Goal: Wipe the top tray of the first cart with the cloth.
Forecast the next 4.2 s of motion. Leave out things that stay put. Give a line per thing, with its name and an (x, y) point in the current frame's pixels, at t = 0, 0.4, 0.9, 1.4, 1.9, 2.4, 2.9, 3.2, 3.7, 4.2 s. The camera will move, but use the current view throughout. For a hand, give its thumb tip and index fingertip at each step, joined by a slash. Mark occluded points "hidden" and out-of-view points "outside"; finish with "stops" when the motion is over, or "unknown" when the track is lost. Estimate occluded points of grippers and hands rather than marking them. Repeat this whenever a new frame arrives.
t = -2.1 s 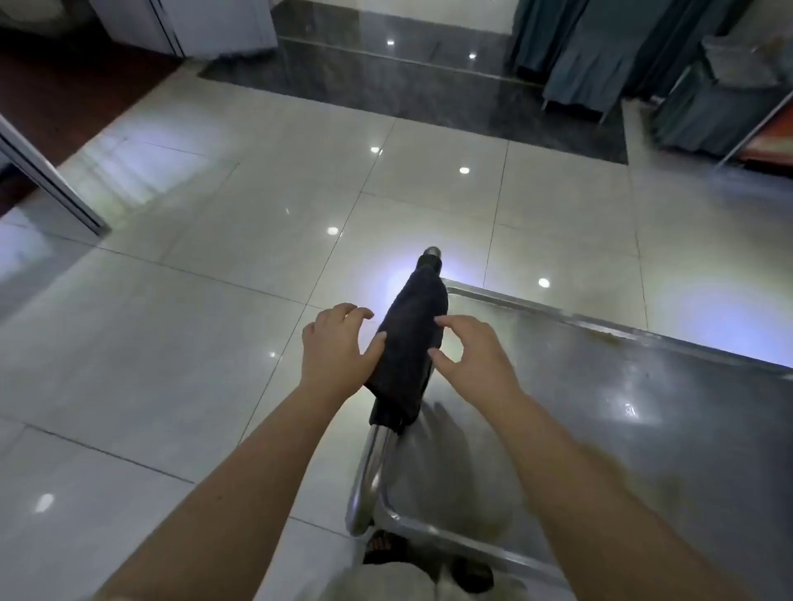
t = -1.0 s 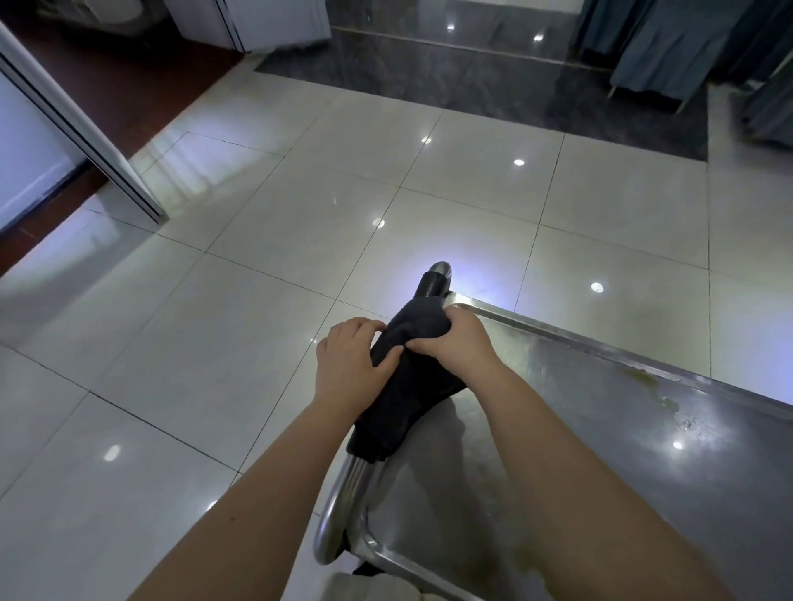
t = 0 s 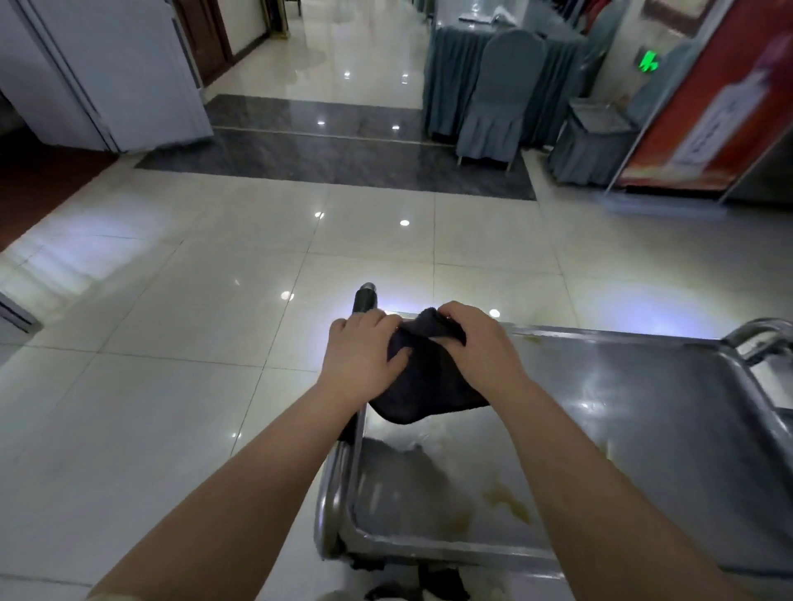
dark gray and yellow cleaning cloth: (425, 369) (582, 402) (781, 476) outside outside (783, 499) (788, 509) outside outside (717, 492)
left hand: (406, 348)/(398, 325) (522, 370)/(509, 339) (693, 437)/(670, 397) (787, 466)/(753, 425) (755, 470)/(732, 436) (730, 490)/(713, 445) (720, 491)/(696, 437) (724, 497)/(682, 434) (673, 489)/(628, 424) (659, 492)/(627, 424)
right hand: (437, 332)/(432, 320) (612, 369)/(600, 350) (792, 435)/outside outside outside (751, 492)/(767, 466) (783, 533)/(780, 495) (788, 518)/(789, 482) outside/(785, 483) (688, 481)/(686, 462)

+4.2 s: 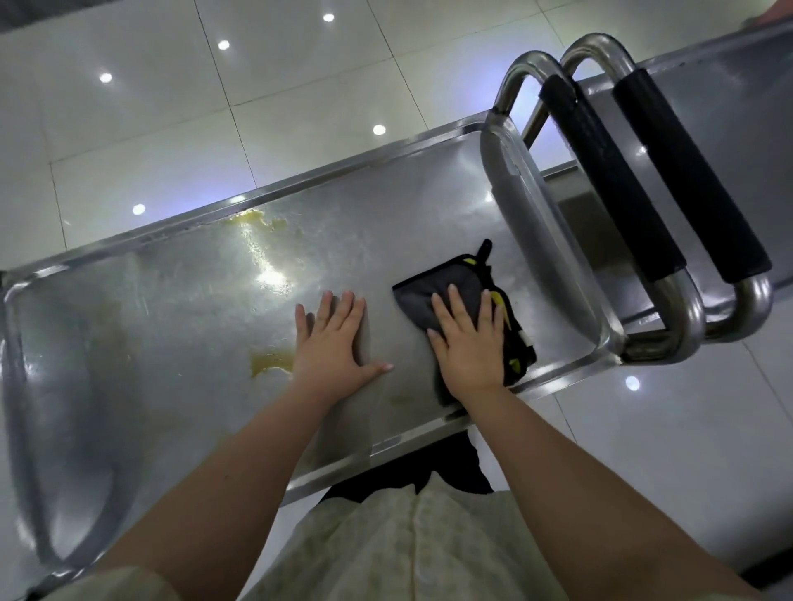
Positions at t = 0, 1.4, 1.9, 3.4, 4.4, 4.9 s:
dark gray and yellow cleaning cloth: (465, 322) (533, 236) (347, 293) (318, 214) (415, 393) (407, 193)
left hand: (394, 361)/(359, 291) (308, 301)/(285, 267) (298, 302)/(278, 264) (269, 278)/(232, 245) (359, 312)/(339, 277) (366, 297)/(338, 266)
right hand: (432, 327)/(439, 299) (508, 231)/(519, 211) (318, 318)/(317, 297) (292, 227)/(285, 202) (420, 420)/(387, 405) (391, 209)/(377, 189)

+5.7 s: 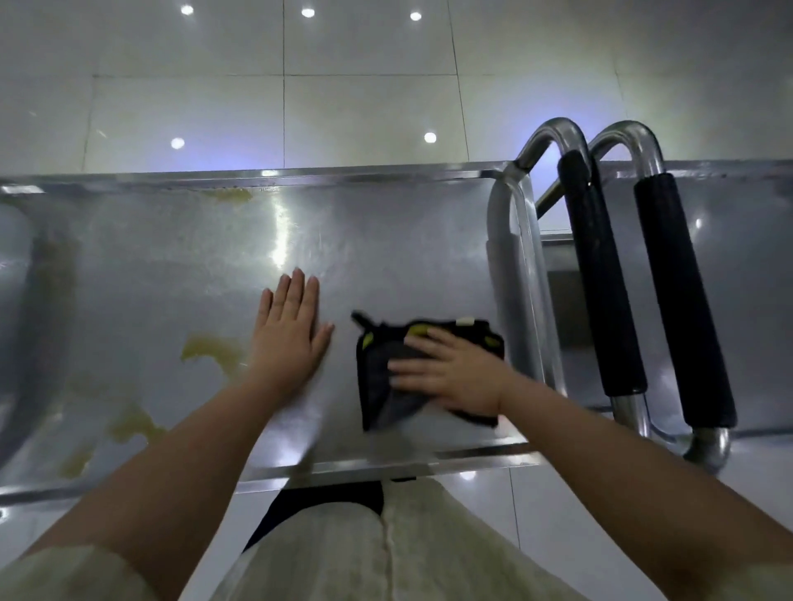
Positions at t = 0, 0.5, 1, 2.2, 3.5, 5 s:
dark gray and yellow cleaning cloth: (424, 373) (455, 217) (502, 322) (385, 389) (265, 401) (69, 396)
left hand: (328, 321)/(307, 279) (369, 296)/(352, 261) (373, 300)/(356, 260) (220, 381)/(243, 352) outside outside
right hand: (428, 397)/(398, 377) (435, 224)/(429, 195) (476, 326)/(481, 296) (346, 390)/(368, 355) (235, 389)/(264, 359) (20, 421)/(44, 378)

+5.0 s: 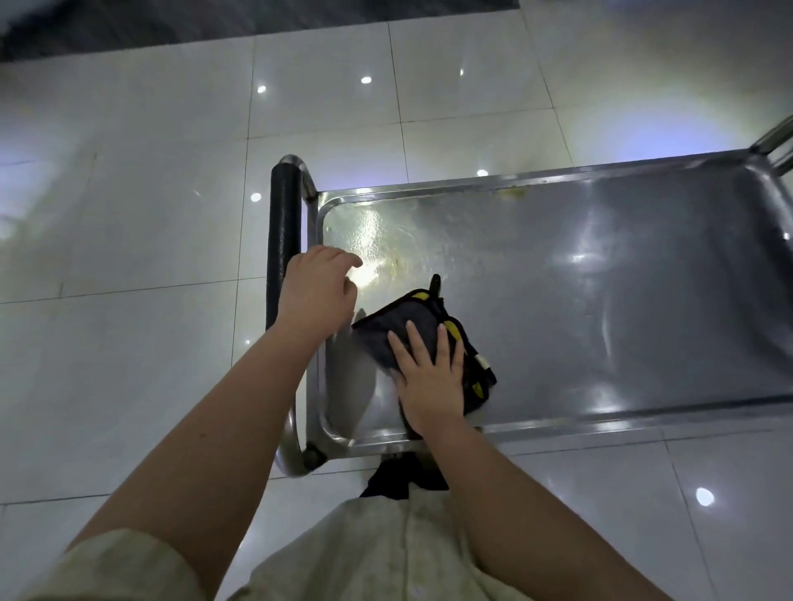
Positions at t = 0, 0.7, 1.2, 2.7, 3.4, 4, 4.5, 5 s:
dark gray and yellow cleaning cloth: (425, 353) (572, 363) (362, 385) (371, 260) (597, 237) (423, 208) (359, 268) (369, 346)
left hand: (344, 278)/(356, 262) (304, 378)/(277, 327) (306, 368)/(278, 325) (328, 232)/(326, 201) (314, 180)/(318, 179) (329, 166)/(341, 160) (326, 161)/(338, 155) (321, 278)/(334, 270)
right hand: (395, 372)/(397, 340) (534, 365)/(544, 331) (318, 412)/(322, 365) (337, 278)/(345, 239) (569, 230)/(588, 213) (394, 204)/(403, 177) (332, 282)/(321, 261) (358, 375)/(340, 353)

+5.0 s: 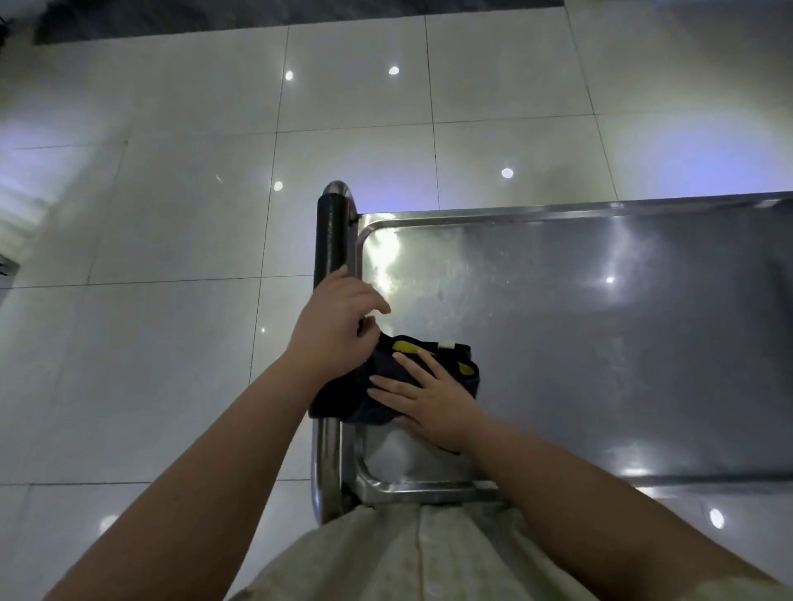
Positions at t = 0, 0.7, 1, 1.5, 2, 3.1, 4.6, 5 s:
dark gray and yellow cleaning cloth: (409, 384) (414, 428) (431, 312) (492, 226) (505, 398) (595, 296) (573, 492) (671, 587)
left hand: (370, 321)/(384, 313) (407, 361)/(412, 308) (418, 282)/(417, 244) (434, 280)/(418, 248) (435, 291)/(426, 258) (473, 280)/(464, 250) (472, 513)/(458, 473) outside/(546, 561)
right hand: (397, 415)/(377, 389) (410, 465)/(381, 442) (409, 341)/(395, 323) (475, 240)/(464, 222) (512, 438)/(478, 410) (565, 304)/(569, 270) (569, 513)/(551, 484) (676, 600)/(655, 560)

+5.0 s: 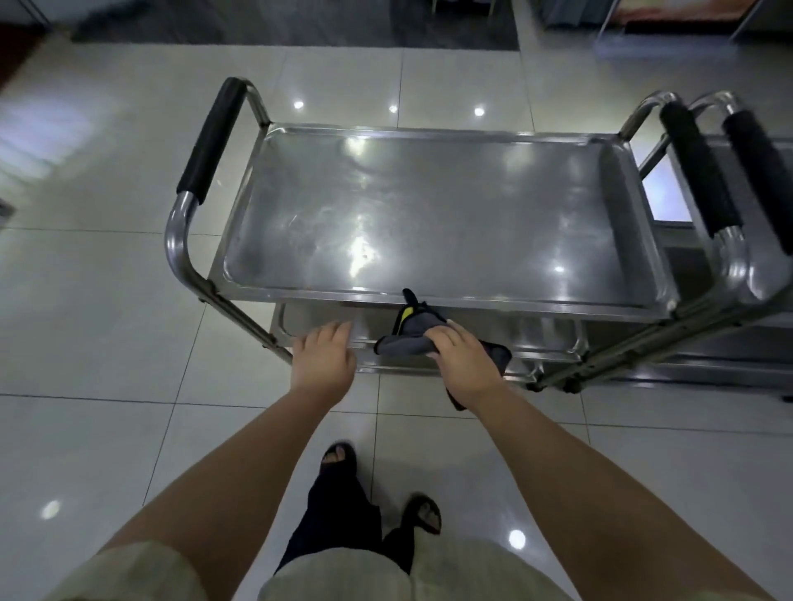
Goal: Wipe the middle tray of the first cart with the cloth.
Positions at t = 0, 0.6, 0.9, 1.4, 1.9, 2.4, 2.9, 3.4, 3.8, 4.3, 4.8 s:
dark gray and yellow cleaning cloth: (434, 343) (501, 367) (502, 357) (544, 330) (554, 328) (553, 326) (544, 325) (527, 320) (565, 306) (492, 292) (519, 289)
left hand: (348, 348)/(347, 319) (418, 347)/(417, 327) (442, 341)/(439, 326) (463, 308)/(463, 291) (470, 301)/(467, 284) (466, 310)/(467, 292) (472, 315)/(467, 293) (458, 301)/(459, 285) (458, 289)/(457, 272) (455, 285)/(455, 269) (464, 274)/(462, 257)
right hand: (433, 348)/(428, 329) (500, 366)/(500, 349) (507, 365)/(505, 347) (550, 327)/(552, 315) (550, 322)/(556, 312) (538, 320)/(545, 304) (532, 314)/(537, 298) (515, 311)/(522, 296) (553, 293)/(564, 281) (482, 285)/(487, 268) (507, 279)/(514, 263)

